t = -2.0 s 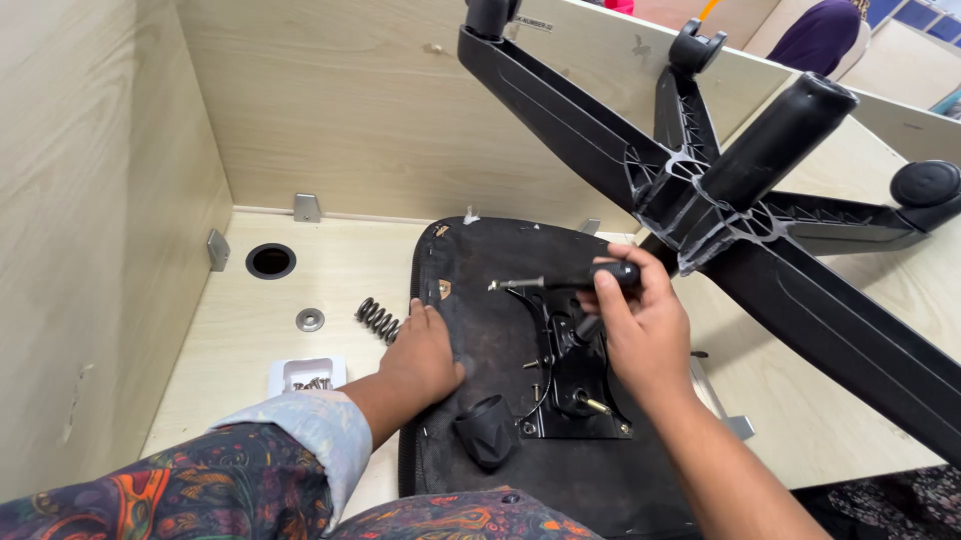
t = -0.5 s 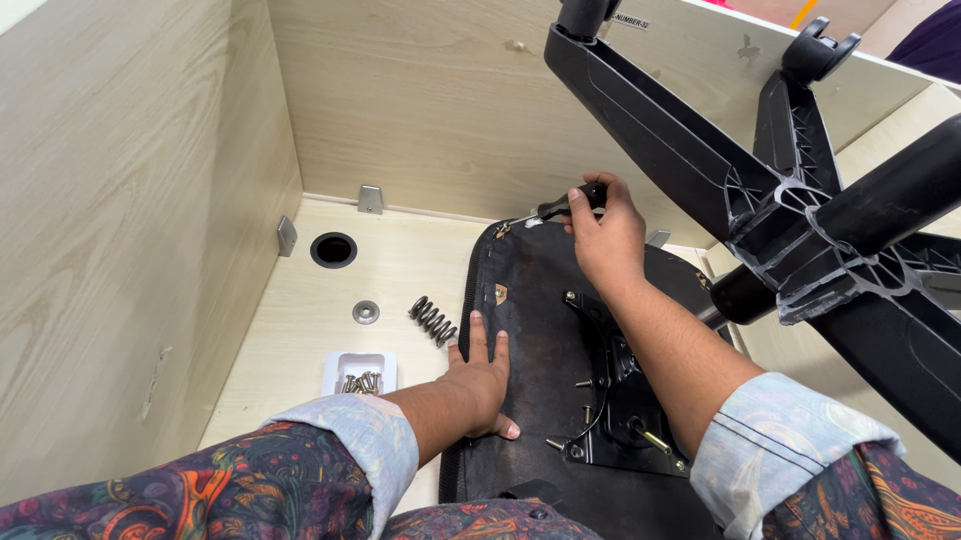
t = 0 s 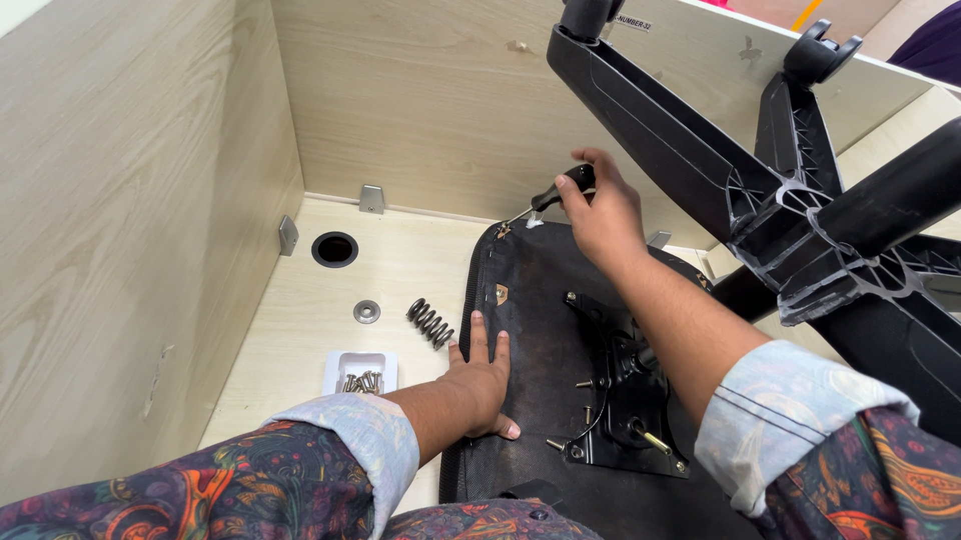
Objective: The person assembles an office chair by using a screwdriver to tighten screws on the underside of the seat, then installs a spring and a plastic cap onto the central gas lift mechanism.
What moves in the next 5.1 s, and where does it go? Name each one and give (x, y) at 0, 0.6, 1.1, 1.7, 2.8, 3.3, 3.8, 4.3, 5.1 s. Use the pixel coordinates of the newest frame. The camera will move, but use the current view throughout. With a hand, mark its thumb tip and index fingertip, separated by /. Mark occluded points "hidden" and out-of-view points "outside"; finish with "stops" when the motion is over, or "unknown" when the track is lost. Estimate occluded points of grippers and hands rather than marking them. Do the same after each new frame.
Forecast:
black-handled screwdriver: (551, 195) (540, 176) stops
right hand: (560, 179)/(576, 156) (559, 156)/(571, 107) (561, 139)/(570, 112) (555, 150)/(559, 137) (557, 137)/(564, 119) (551, 134)/(560, 106) (558, 139)/(557, 110) (559, 141)/(561, 116) (555, 134)/(562, 114)

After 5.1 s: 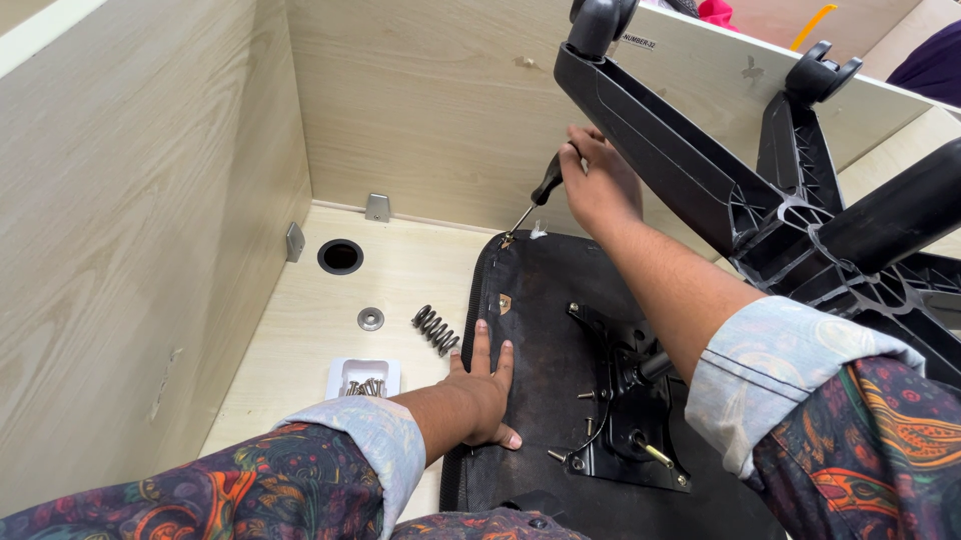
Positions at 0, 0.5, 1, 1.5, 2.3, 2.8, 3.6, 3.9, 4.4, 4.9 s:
right hand: (563, 147)/(569, 128) (564, 144)/(566, 135) (559, 145)/(566, 118) (560, 151)/(576, 130) (554, 162)/(560, 150) (561, 154)/(570, 139) (552, 165)/(556, 150) (559, 154)/(553, 137) (564, 158)/(565, 138) (562, 161)/(558, 133)

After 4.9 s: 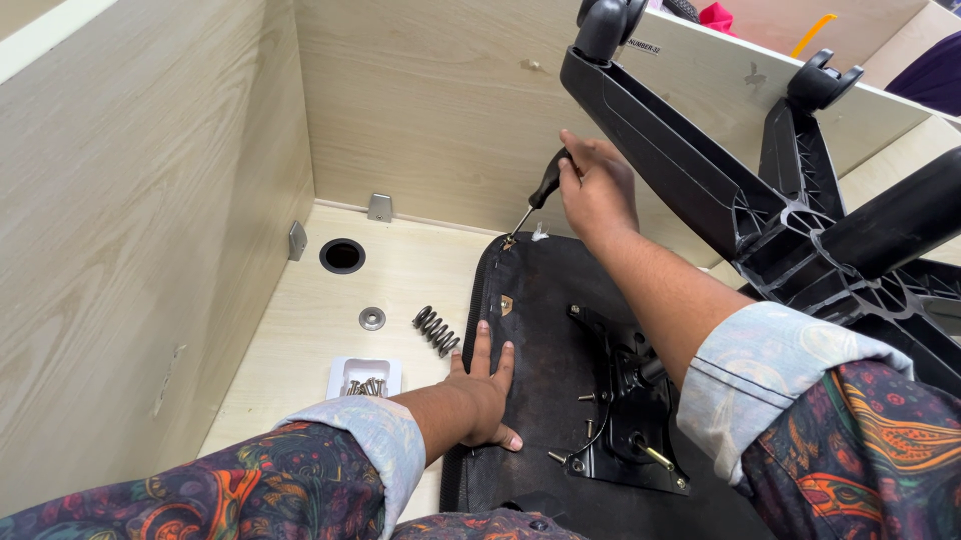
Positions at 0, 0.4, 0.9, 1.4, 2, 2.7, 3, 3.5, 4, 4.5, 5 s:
right hand: (563, 162)/(560, 135) (565, 155)/(568, 135) (563, 154)/(563, 132) (566, 160)/(569, 137) (564, 161)/(575, 144) (564, 170)/(572, 157) (571, 164)/(572, 146) (562, 164)/(563, 141) (562, 172)/(564, 155) (565, 171)/(567, 157) (561, 151)/(560, 133)

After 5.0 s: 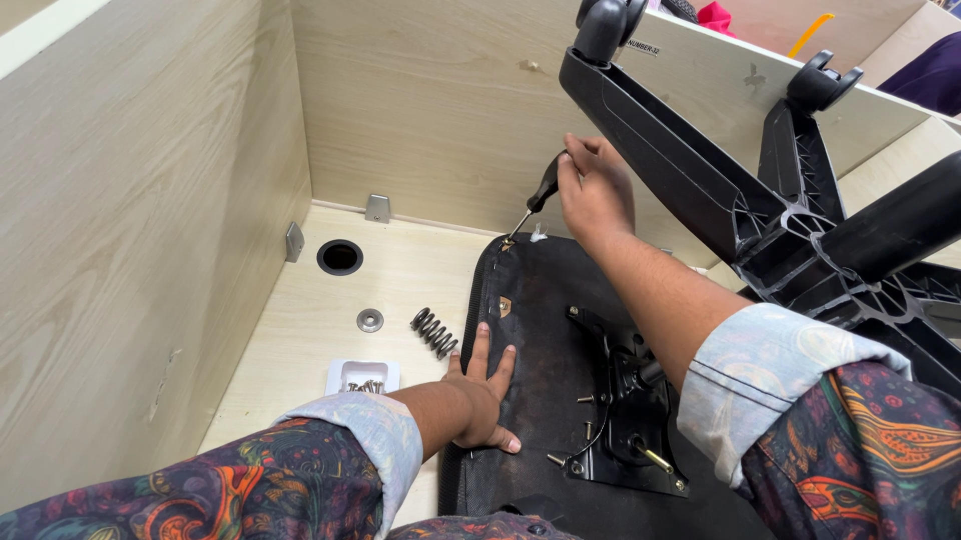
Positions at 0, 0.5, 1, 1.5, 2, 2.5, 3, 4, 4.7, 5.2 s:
right hand: (560, 152)/(560, 133) (559, 155)/(560, 136) (567, 167)/(562, 143) (564, 166)/(566, 150) (560, 175)/(564, 161) (561, 175)/(567, 166) (560, 172)/(564, 161) (561, 159)/(560, 139) (557, 174)/(560, 160) (559, 175)/(561, 166)

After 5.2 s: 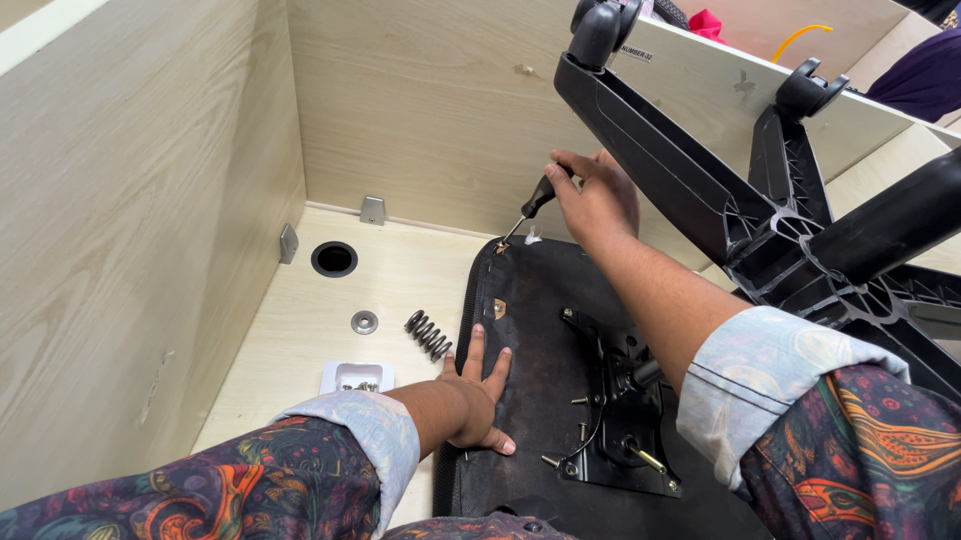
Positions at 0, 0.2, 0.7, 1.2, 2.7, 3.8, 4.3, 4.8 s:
black-handled screwdriver: (536, 202) (537, 202) (537, 202) (536, 204) (554, 206) (624, 282) (614, 279) (609, 276)
right hand: (554, 179)/(556, 170) (558, 171)/(555, 153) (562, 173)/(560, 142) (549, 175)/(559, 165) (579, 189)/(593, 169) (661, 265)/(665, 246) (640, 258)/(650, 239) (625, 253)/(634, 230)

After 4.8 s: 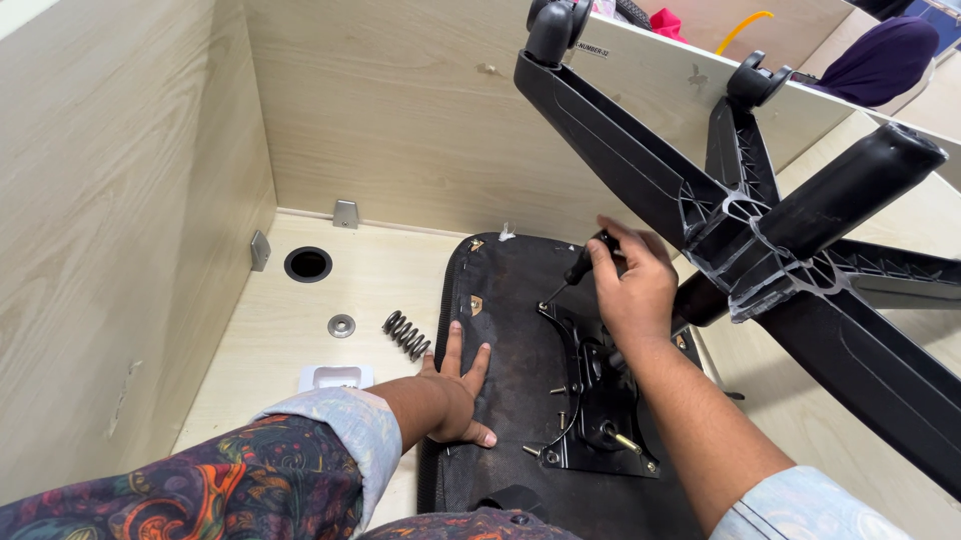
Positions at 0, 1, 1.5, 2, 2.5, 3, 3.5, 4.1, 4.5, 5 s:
right hand: (593, 246)/(601, 223) (593, 260)/(601, 242) (585, 263)/(598, 247) (591, 257)/(603, 243) (591, 258)/(600, 245) (592, 257)/(606, 238) (593, 249)/(595, 233) (600, 242)/(608, 219) (591, 242)/(611, 233) (599, 242)/(611, 228)

